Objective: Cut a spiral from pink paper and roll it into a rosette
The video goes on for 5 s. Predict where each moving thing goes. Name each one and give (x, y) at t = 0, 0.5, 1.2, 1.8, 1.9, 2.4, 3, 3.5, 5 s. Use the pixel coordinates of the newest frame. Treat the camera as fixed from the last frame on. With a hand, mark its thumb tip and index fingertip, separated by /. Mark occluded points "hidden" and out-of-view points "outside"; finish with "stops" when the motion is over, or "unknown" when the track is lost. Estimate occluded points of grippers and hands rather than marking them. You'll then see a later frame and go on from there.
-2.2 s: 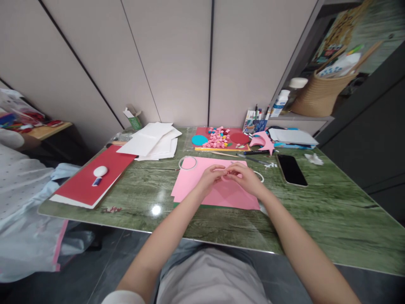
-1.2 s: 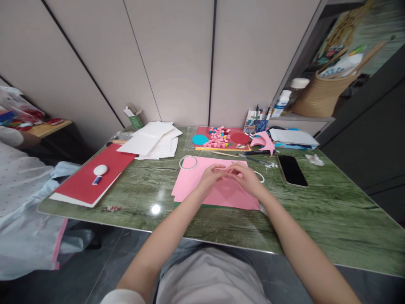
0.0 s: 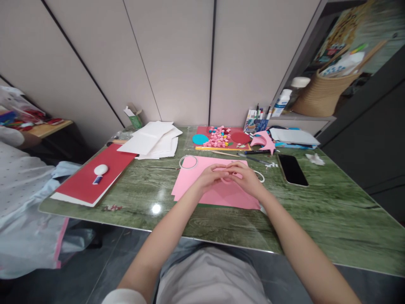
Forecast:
right hand: (229, 175)/(223, 172) (230, 175)/(231, 174) (229, 175)/(223, 172) (230, 176)/(231, 175) (229, 176)/(231, 175) (228, 176)/(224, 174) (229, 176)/(229, 174) (228, 177)/(224, 173) (229, 176)/(228, 174)

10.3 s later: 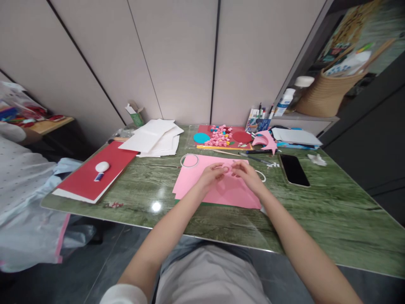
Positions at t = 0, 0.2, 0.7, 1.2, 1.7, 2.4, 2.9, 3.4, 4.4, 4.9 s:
right hand: (233, 170)/(231, 168) (226, 174)/(227, 179) (231, 171)/(232, 177) (236, 167)/(236, 170) (231, 168)/(231, 173) (233, 174)/(233, 179) (239, 165)/(239, 168) (232, 169)/(232, 170) (235, 170)/(237, 173) (239, 170)/(244, 174)

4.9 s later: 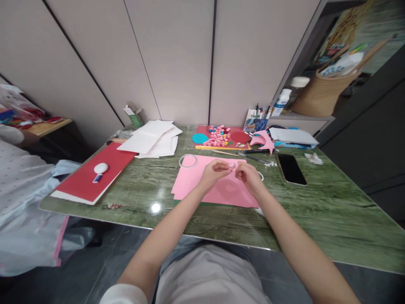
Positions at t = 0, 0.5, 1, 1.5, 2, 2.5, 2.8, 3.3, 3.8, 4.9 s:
right hand: (237, 169)/(242, 173) (232, 167)/(231, 170) (231, 170)/(231, 168) (233, 176)/(230, 174) (233, 175)/(231, 174) (232, 176)/(231, 174) (231, 174)/(230, 173) (231, 174)/(229, 174) (230, 172)/(229, 171) (232, 179)/(230, 178)

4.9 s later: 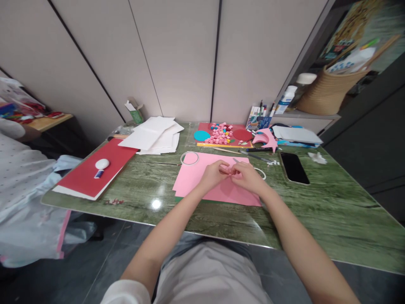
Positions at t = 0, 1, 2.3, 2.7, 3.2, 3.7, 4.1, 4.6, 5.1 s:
left hand: (231, 176)/(230, 167) (227, 166)/(223, 159) (231, 170)/(229, 162) (230, 170)/(228, 162) (227, 173)/(230, 161) (231, 170)/(226, 158) stops
right hand: (234, 177)/(232, 176) (233, 166)/(233, 173) (235, 169)/(233, 170) (237, 167)/(234, 166) (231, 172)/(229, 169) (233, 167)/(231, 166) (233, 171)/(231, 170) stops

